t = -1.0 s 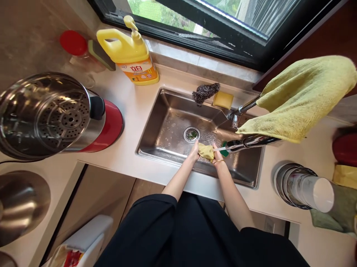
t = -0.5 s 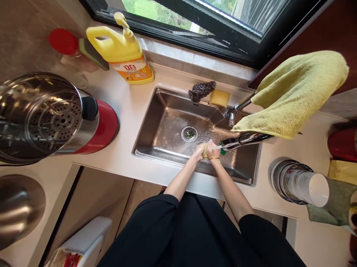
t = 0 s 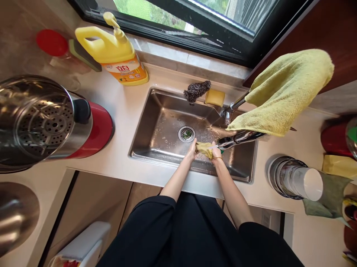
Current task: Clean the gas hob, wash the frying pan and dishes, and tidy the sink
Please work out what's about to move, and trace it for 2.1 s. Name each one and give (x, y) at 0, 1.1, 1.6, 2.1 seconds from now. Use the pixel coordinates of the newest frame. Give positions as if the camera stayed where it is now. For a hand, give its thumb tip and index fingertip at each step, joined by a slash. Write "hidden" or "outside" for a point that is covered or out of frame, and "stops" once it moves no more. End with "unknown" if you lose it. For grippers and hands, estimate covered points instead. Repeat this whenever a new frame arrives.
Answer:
right hand: (211, 140)/(208, 144) (186, 148)/(182, 154) unknown

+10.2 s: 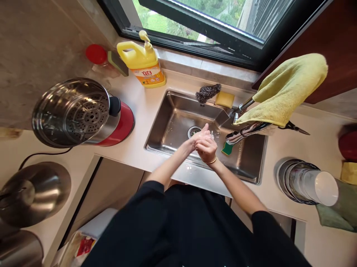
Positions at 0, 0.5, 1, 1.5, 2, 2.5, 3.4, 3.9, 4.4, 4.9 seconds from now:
small yellow dishcloth: hidden hidden hidden (221, 171) (264, 182) outside outside (313, 137) (304, 133) outside
black-handled kitchen scissors: (293, 127) (293, 127) (293, 127) (293, 127) (293, 127) (293, 127) (293, 127) (291, 124) (317, 109) hidden

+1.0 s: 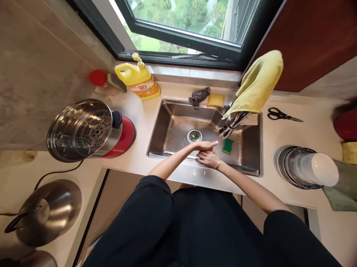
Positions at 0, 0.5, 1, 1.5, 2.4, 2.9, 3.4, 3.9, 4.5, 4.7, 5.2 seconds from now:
small yellow dishcloth: hidden (220, 172) (268, 181) outside outside (327, 121) (320, 118) outside outside outside outside
black-handled kitchen scissors: (283, 116) (283, 116) (283, 116) (283, 116) (283, 116) (282, 114) (301, 96) outside outside outside outside
left hand: (219, 144)/(213, 153) (214, 157)/(213, 154) (244, 154)/(248, 154) outside outside (281, 115)/(280, 112) (305, 95)/(311, 95) unknown

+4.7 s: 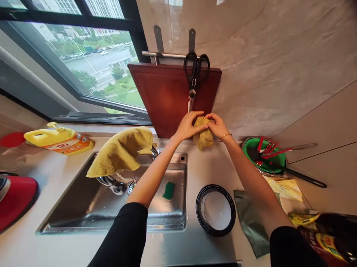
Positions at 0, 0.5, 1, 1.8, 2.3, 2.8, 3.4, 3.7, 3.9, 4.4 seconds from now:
small yellow dishcloth: (203, 134) (215, 148) (217, 153) (221, 158) (225, 167) (213, 157) (214, 159) (215, 157) (213, 160) (217, 160)
left hand: (206, 125)/(204, 113) (202, 139)/(203, 140) (196, 165)/(198, 165) (220, 169)/(218, 152) (219, 182)/(225, 167) (208, 167)/(204, 153) (195, 175)/(197, 156) (218, 176)/(219, 174) (230, 179)/(231, 180) (205, 166)/(207, 165)
right hand: (205, 121)/(204, 120) (224, 138)/(227, 140) (221, 163)/(228, 166) (223, 158)/(228, 151) (222, 176)/(235, 174) (213, 155)/(217, 148) (235, 181)/(234, 176) (235, 187)/(233, 181) (235, 188)/(233, 187) (217, 170)/(216, 170)

